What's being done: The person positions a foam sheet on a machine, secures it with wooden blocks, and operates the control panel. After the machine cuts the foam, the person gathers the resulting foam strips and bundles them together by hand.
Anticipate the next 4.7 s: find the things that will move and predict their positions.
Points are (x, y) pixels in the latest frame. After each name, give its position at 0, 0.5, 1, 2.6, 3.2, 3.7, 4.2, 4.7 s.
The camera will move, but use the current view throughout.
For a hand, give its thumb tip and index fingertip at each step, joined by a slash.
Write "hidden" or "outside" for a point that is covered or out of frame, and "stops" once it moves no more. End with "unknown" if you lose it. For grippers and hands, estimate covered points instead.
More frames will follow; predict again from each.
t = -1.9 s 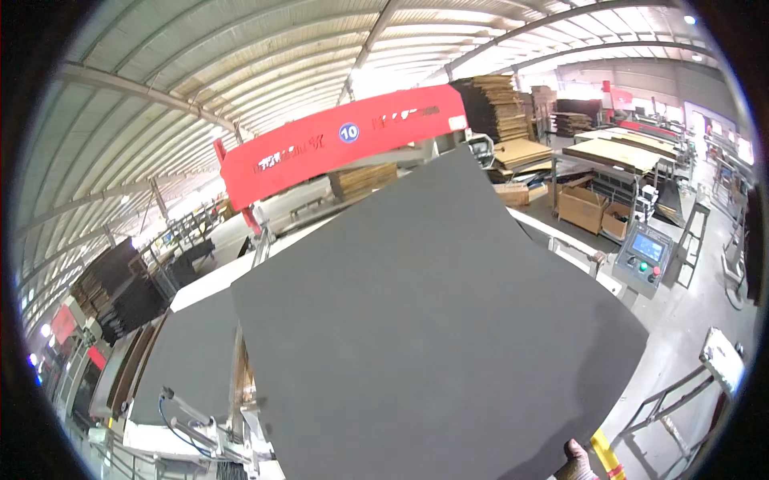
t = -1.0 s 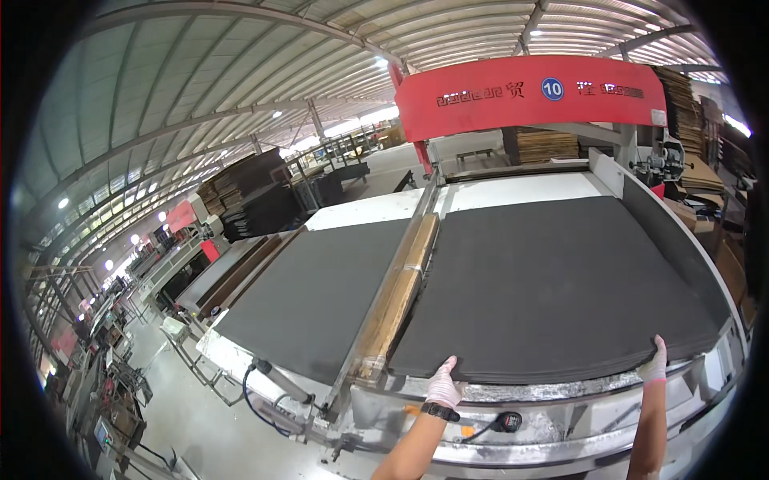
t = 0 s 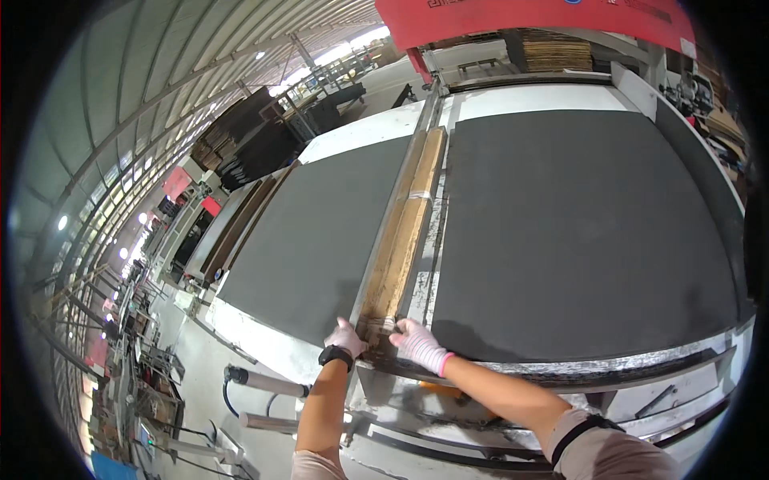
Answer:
dark gray foam sheet stack: (577, 228) (577, 228) (577, 228) (577, 228) (606, 254) (590, 239) (487, 217) (487, 217)
long taped tan block: (408, 222) (414, 212) (418, 215) (711, 202) stops
left hand: (366, 347)/(345, 327) (350, 332)/(334, 319) (386, 382)/(376, 371) (375, 329)/(364, 329) (402, 313)/(391, 319) (428, 321)/(416, 318) outside (276, 455)/(278, 454)
right hand: (390, 336)/(397, 327) (373, 318)/(378, 310) (388, 315)/(396, 284) (730, 287)/(733, 278) (720, 305)/(721, 321) (732, 323)/(734, 321) (580, 396)/(585, 378) (277, 479)/(282, 470)

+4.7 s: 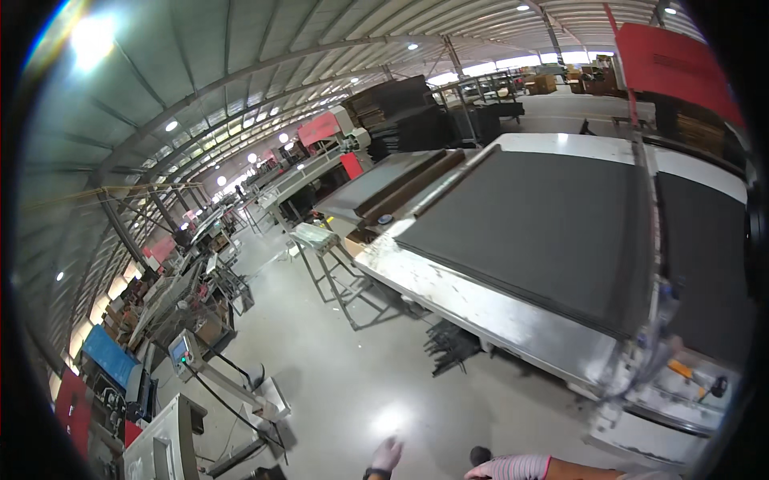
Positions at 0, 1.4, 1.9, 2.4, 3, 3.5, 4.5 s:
long rusty brown bar: (421, 186) (421, 186) (425, 193) (403, 208) (369, 275) (529, 215) hidden
long rusty brown bar: (399, 182) (399, 182) (416, 189) (407, 194) (413, 186) stops
roll of tape: (386, 220) (435, 206) (449, 215) stops
left hand: (403, 446)/(399, 445) (346, 240)/(349, 239) (384, 221)/(387, 211) (370, 228)/(373, 222) (373, 292)/(372, 310) (450, 257)/(475, 255) (436, 258)/(442, 269)
right hand: outside/(469, 474) (433, 222)/(434, 222) (386, 234)/(398, 226) (364, 255)/(377, 249) (315, 406)/(325, 408) (468, 284)/(492, 296) (678, 273)/(679, 276)

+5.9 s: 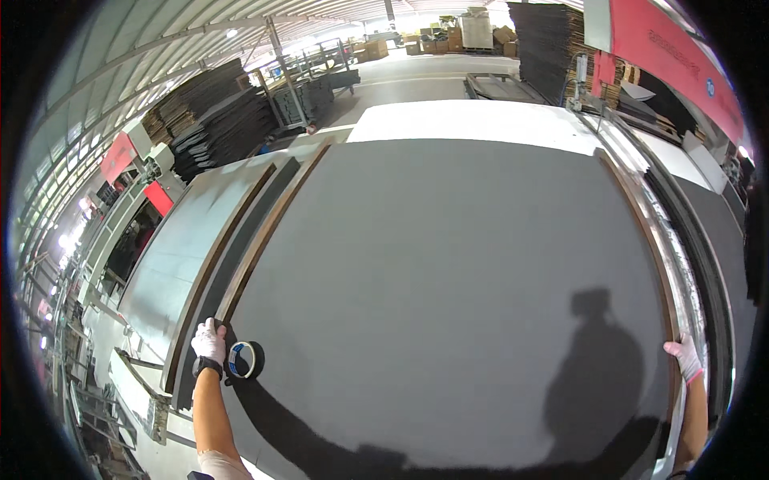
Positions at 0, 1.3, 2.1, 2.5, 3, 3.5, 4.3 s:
dark gray foam sheet stack: (451, 300) (189, 266) stops
long rusty brown bar: (655, 258) (293, 283) (406, 268) outside (625, 391) stops
long rusty brown bar: (267, 228) (137, 240) (137, 240) hidden hidden hidden hidden
left hand: (221, 329)/(214, 322) (272, 475)/(245, 460) (264, 460)/(248, 448) outside/(312, 477) unknown
right hand: (666, 350)/(669, 332) (258, 278)/(278, 259) (462, 399)/(465, 379) unknown

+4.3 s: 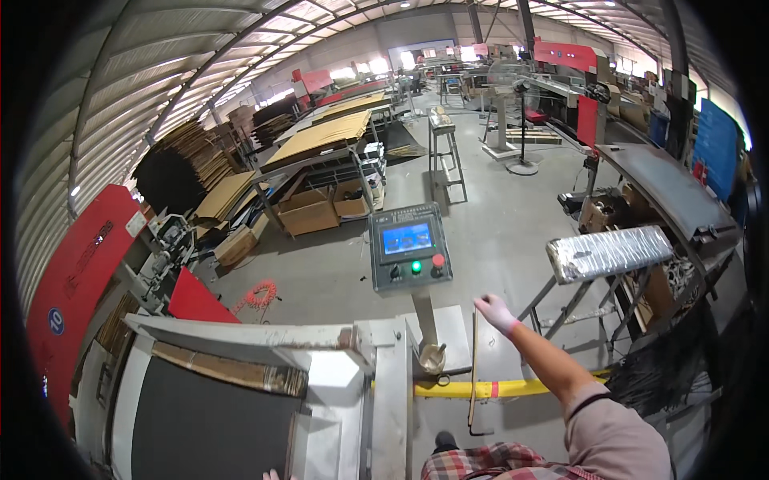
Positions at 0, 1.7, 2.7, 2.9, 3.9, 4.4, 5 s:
wooden stick with metal hook: (473, 366) (473, 366) (473, 366) (473, 366) (503, 380) outside (176, 373)
left hand: (294, 479)/(271, 471) (304, 477)/outside (321, 457)/(311, 452) (507, 378)/(498, 377) (478, 444)/(467, 441) outside outside
right hand: (474, 302)/(480, 302) (425, 241)/(436, 232) (486, 303)/(484, 303) (525, 405)/(524, 404) (510, 420)/(499, 402) (502, 414)/(497, 409) (207, 392)/(203, 385)

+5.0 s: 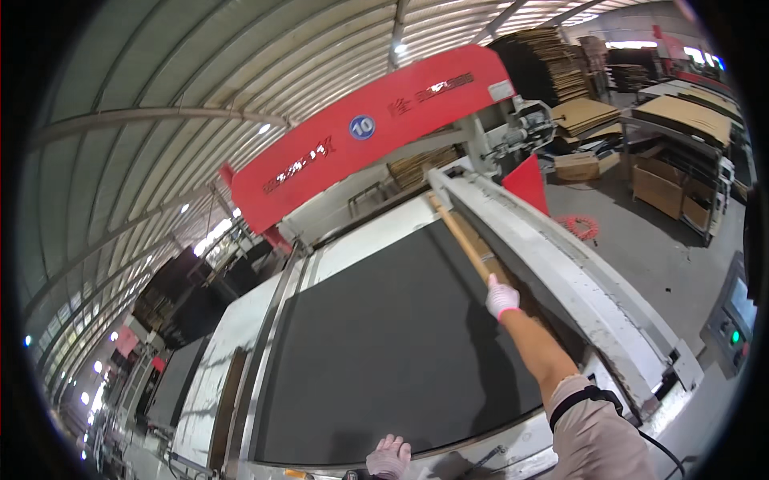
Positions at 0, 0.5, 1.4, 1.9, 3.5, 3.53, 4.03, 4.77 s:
long rusty brown bar: (226, 406) (226, 406) (226, 406) (225, 431) (266, 386) (270, 385) (249, 400) (224, 425)
wooden stick with metal hook: (469, 250) (469, 256) (453, 326) stops
left hand: (404, 448)/(399, 441) (420, 457)/(411, 447) outside outside (268, 410)/(275, 401) (273, 410)/(278, 400) (271, 438)/(289, 440) outside
right hand: (492, 293)/(492, 284) (496, 306)/(492, 288) (484, 390)/(486, 379) outside outside outside outside outside

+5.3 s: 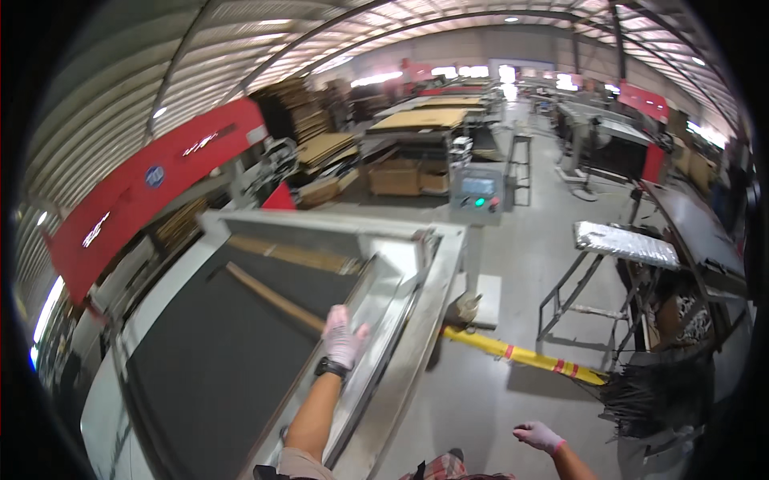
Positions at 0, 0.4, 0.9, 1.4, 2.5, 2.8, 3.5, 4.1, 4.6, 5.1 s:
wooden stick with metal hook: (279, 300) (279, 300) (279, 300) (279, 300) (279, 300) (279, 300) (232, 292) (481, 316) (465, 308) (466, 301)
left hand: (364, 328)/(343, 307) (336, 324)/(331, 318) (308, 349)/(315, 333) (317, 365)/(309, 356) (340, 338)/(338, 326) (343, 341)/(337, 327) (373, 302)/(367, 307) (456, 342)/(457, 342) (476, 384)/(474, 391) (449, 400)/(447, 405)
right hand: (515, 434)/(515, 432) (543, 361)/(543, 366) (487, 196)/(509, 199) (489, 205)/(510, 200) (506, 200)/(510, 199) (460, 212)/(463, 194) (395, 324)/(378, 326) (486, 299)/(482, 301) (474, 283)/(476, 282) (466, 357)/(465, 356)

